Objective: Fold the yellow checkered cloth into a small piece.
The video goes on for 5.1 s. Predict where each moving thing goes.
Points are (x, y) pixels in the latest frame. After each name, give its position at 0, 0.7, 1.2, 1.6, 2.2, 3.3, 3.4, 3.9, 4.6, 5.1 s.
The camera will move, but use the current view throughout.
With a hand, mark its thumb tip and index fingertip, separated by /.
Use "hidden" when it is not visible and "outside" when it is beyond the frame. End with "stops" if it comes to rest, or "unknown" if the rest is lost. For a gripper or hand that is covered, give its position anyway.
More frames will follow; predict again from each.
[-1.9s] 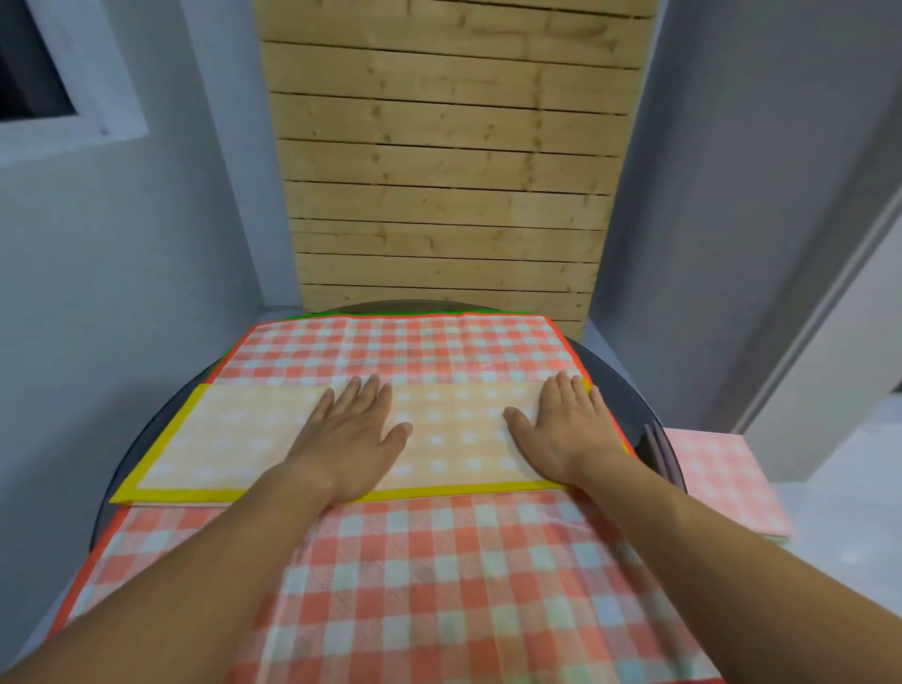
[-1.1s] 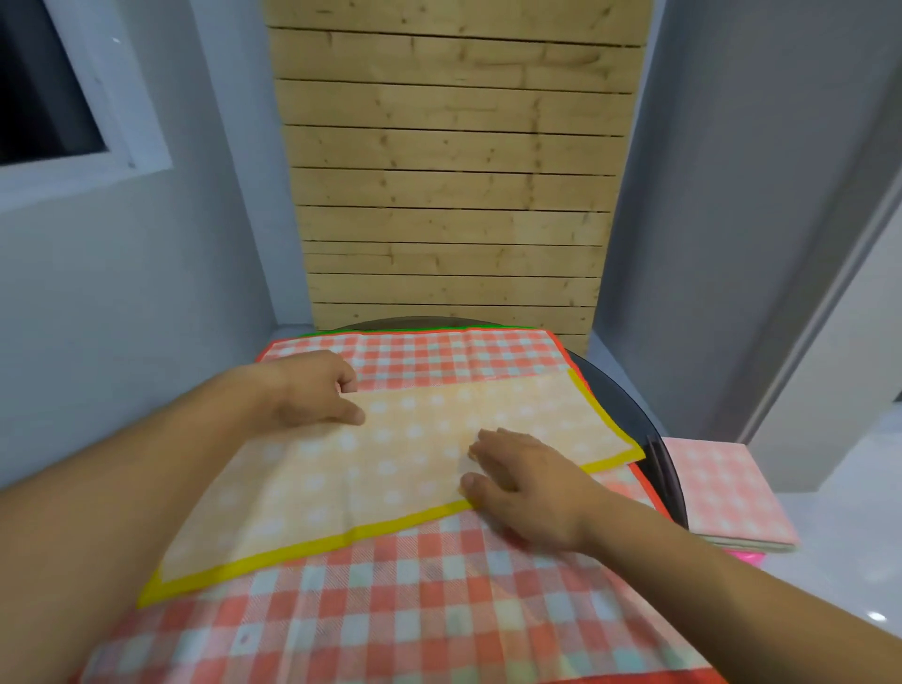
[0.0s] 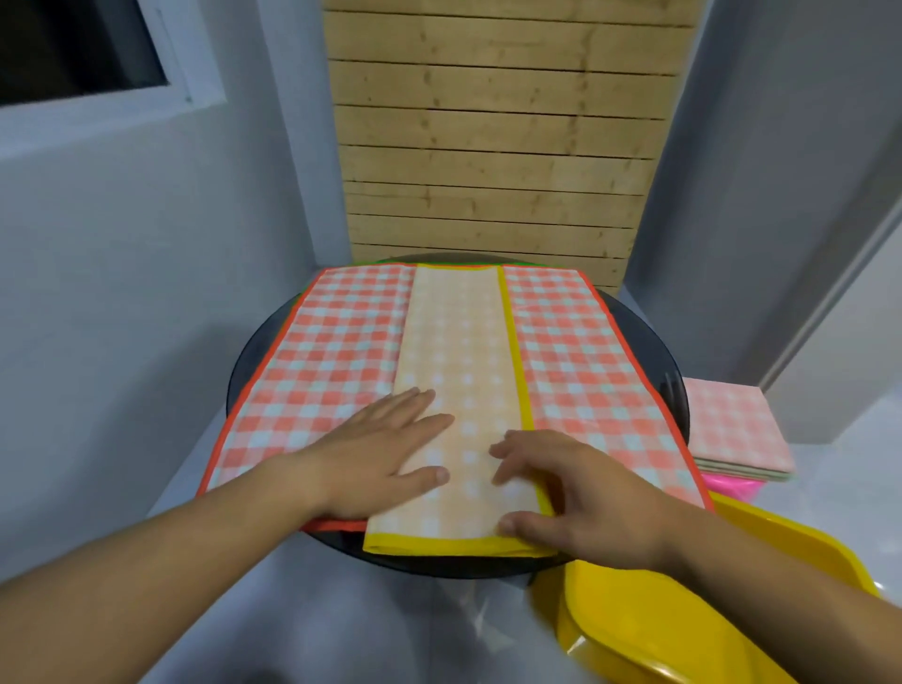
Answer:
yellow checkered cloth: (459, 378) (459, 378) (458, 389) (460, 384) (461, 350) (456, 368) (455, 368) (458, 366) (457, 368) (456, 360)
left hand: (445, 471)/(455, 407) (445, 484)/(464, 420) (445, 491)/(462, 424) (381, 338)/(428, 382) (414, 386)/(421, 370) (436, 417)/(426, 383) (453, 425)/(436, 378) (446, 438)/(437, 383) (442, 462)/(437, 384) (444, 451)/(441, 377)
right hand: (499, 522)/(493, 474) (506, 592)/(497, 527) (518, 592)/(505, 543) (514, 458)/(502, 448) (494, 288)/(513, 292) (482, 419)/(495, 397) (469, 426)/(490, 397) (513, 433)/(513, 394) (507, 450)/(500, 418) (521, 394)/(505, 396)

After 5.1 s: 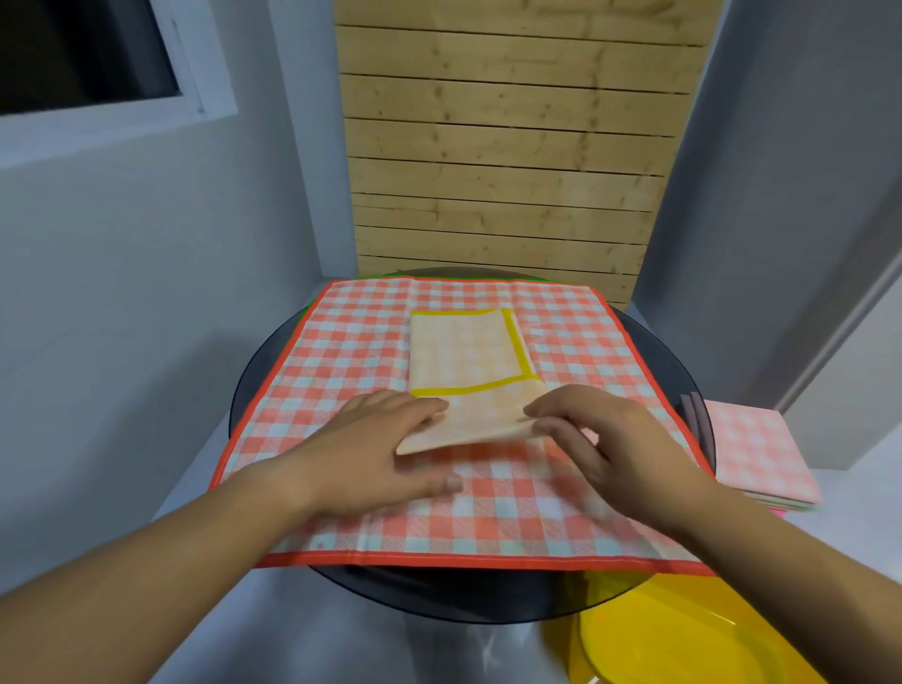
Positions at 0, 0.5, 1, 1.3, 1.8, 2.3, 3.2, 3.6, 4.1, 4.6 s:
yellow checkered cloth: (472, 381) (490, 386) (501, 357) (503, 372) (499, 385) (503, 391) (504, 391) (508, 395) (660, 398) outside
left hand: (459, 478)/(454, 397) (462, 432)/(463, 405) (456, 384)/(459, 371) (465, 393)/(462, 364) (502, 416)/(470, 375) (470, 416)/(456, 367) (455, 384)/(415, 355) (460, 397)/(439, 380) (591, 393)/(564, 357) outside/(858, 436)
right hand: (544, 419)/(524, 419) (557, 340)/(549, 374) (542, 391)/(555, 364) (544, 399)/(577, 337) (511, 408)/(549, 390) (547, 410)/(558, 386) (561, 380)/(572, 368) (562, 389)/(568, 351) (738, 416)/(761, 367) outside

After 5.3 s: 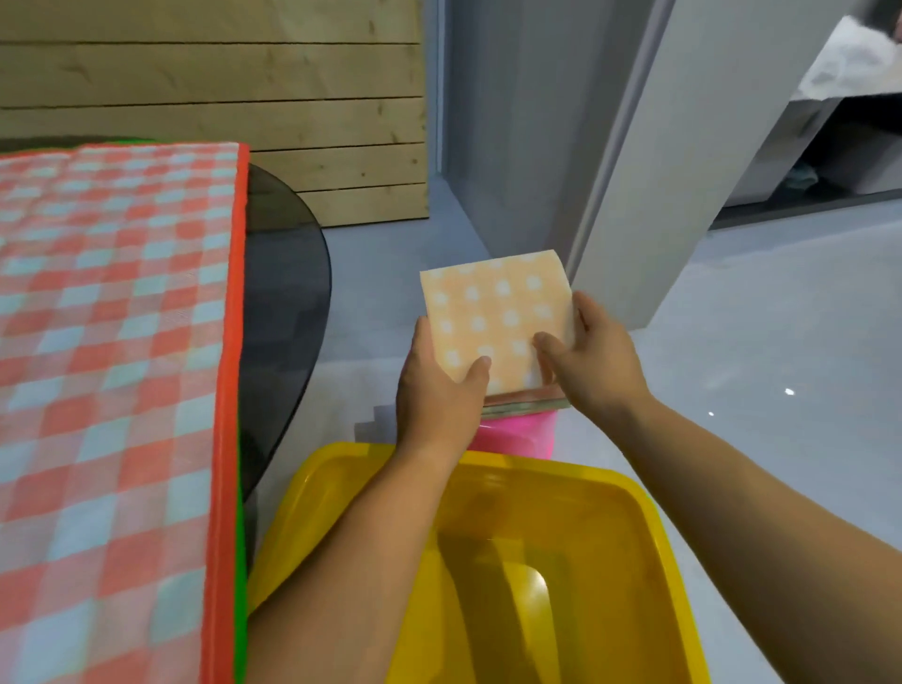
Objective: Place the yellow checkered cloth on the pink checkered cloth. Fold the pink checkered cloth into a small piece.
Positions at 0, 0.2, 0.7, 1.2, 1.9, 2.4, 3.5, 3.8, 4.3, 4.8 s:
pink checkered cloth with red trim: (92, 353) (92, 353) (92, 353) (92, 353) (92, 353) (92, 353) (39, 318) (97, 308) (98, 319) (36, 318)
left hand: (484, 353)/(450, 319) (485, 351)/(450, 313) (485, 364)/(429, 326) (453, 289)/(409, 247) unknown
right hand: (538, 328)/(554, 301) (530, 336)/(549, 309) (547, 347)/(579, 319) (618, 328)/(604, 312) unknown

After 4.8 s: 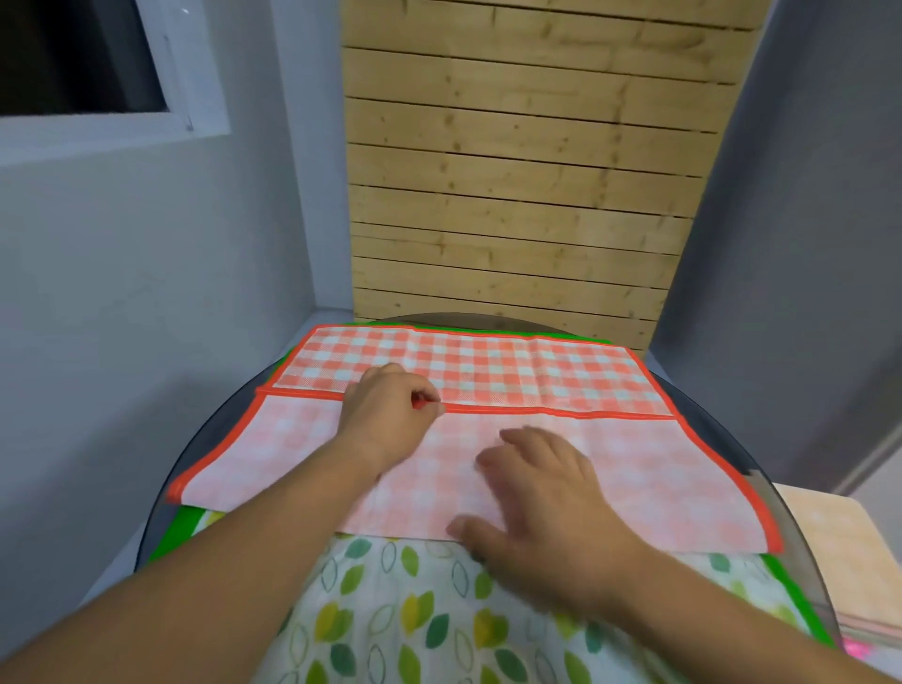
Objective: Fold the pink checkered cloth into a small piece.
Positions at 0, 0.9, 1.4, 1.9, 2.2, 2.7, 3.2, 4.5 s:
pink checkered cloth with red trim: (465, 430) (469, 429) (469, 429) (469, 429) (469, 429) (469, 429) (464, 430) (495, 457)
left hand: (441, 398)/(440, 398) (407, 508)/(401, 452) (203, 505)/(252, 423) (451, 485)/(445, 434) (458, 487)/(447, 433) (475, 467)/(448, 429) (466, 453)/(447, 414) (497, 539)/(490, 450)
right hand: (455, 511)/(473, 454) (463, 518)/(478, 464) (461, 522)/(476, 467) (461, 517)/(477, 461) (594, 523)/(592, 461) (560, 365)/(561, 367) (519, 342)/(534, 333) (562, 488)/(566, 493)

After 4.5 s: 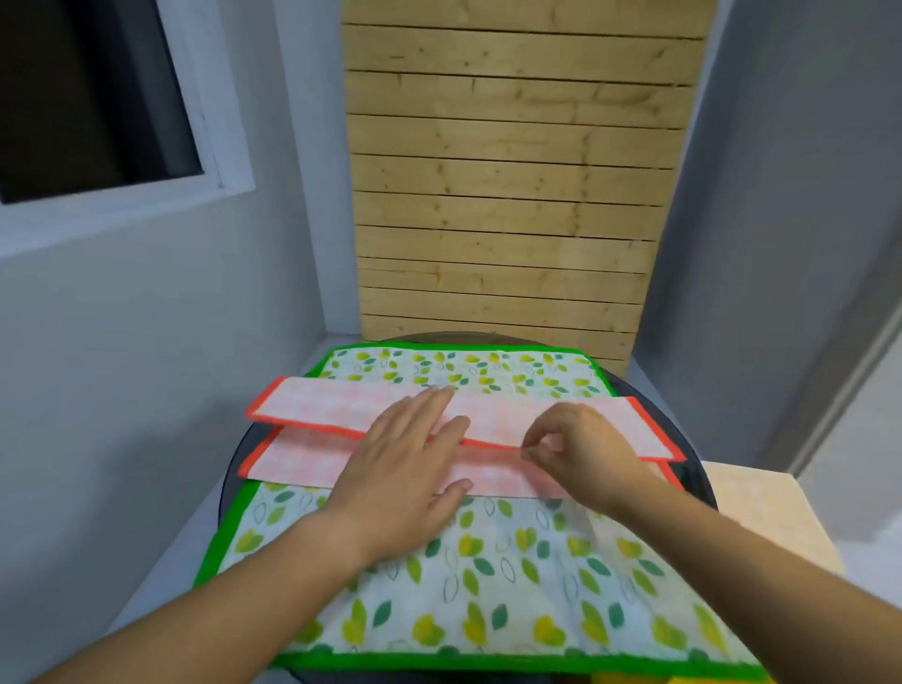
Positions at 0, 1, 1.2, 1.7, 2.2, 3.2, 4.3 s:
pink checkered cloth with red trim: (472, 430) (472, 446) (464, 447) (464, 447) (464, 447) (464, 447) (458, 454)
left hand: (470, 478)/(466, 423) (459, 495)/(471, 459) (459, 496)/(471, 462) (459, 464)/(458, 455) (443, 430)/(421, 395) (450, 434)/(437, 398) (408, 409)/(398, 404)
right hand: (521, 451)/(524, 454) (528, 506)/(530, 509) (509, 461)/(499, 450) (478, 439)/(479, 405) (482, 436)/(478, 403) (479, 439)/(481, 402) (503, 455)/(503, 438)

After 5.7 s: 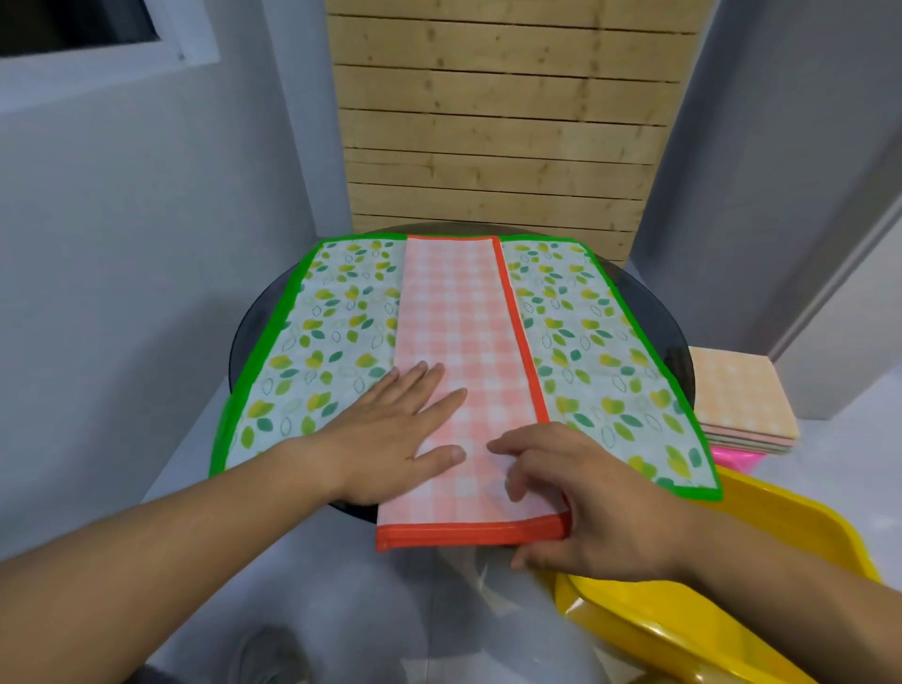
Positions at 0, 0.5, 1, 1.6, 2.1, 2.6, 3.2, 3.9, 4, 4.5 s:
pink checkered cloth with red trim: (462, 360) (464, 362) (456, 329) (459, 320) (459, 333) (460, 330) (460, 330) (456, 325) (454, 322) (475, 316)
left hand: (461, 448)/(467, 381) (461, 449)/(467, 382) (346, 283)/(426, 329) (414, 357)/(416, 332) (429, 381)/(432, 340) (459, 396)/(422, 342) (441, 408)/(437, 351) (452, 417)/(436, 340) (451, 417)/(435, 332) (428, 345)/(434, 333)
right hand: (511, 565)/(517, 502) (510, 541)/(517, 509) (510, 306)/(505, 319) (501, 325)/(535, 288) (502, 379)/(510, 349) (472, 392)/(502, 354) (531, 394)/(526, 361) (502, 391)/(504, 387) (505, 374)/(502, 377) (527, 264)/(522, 277)

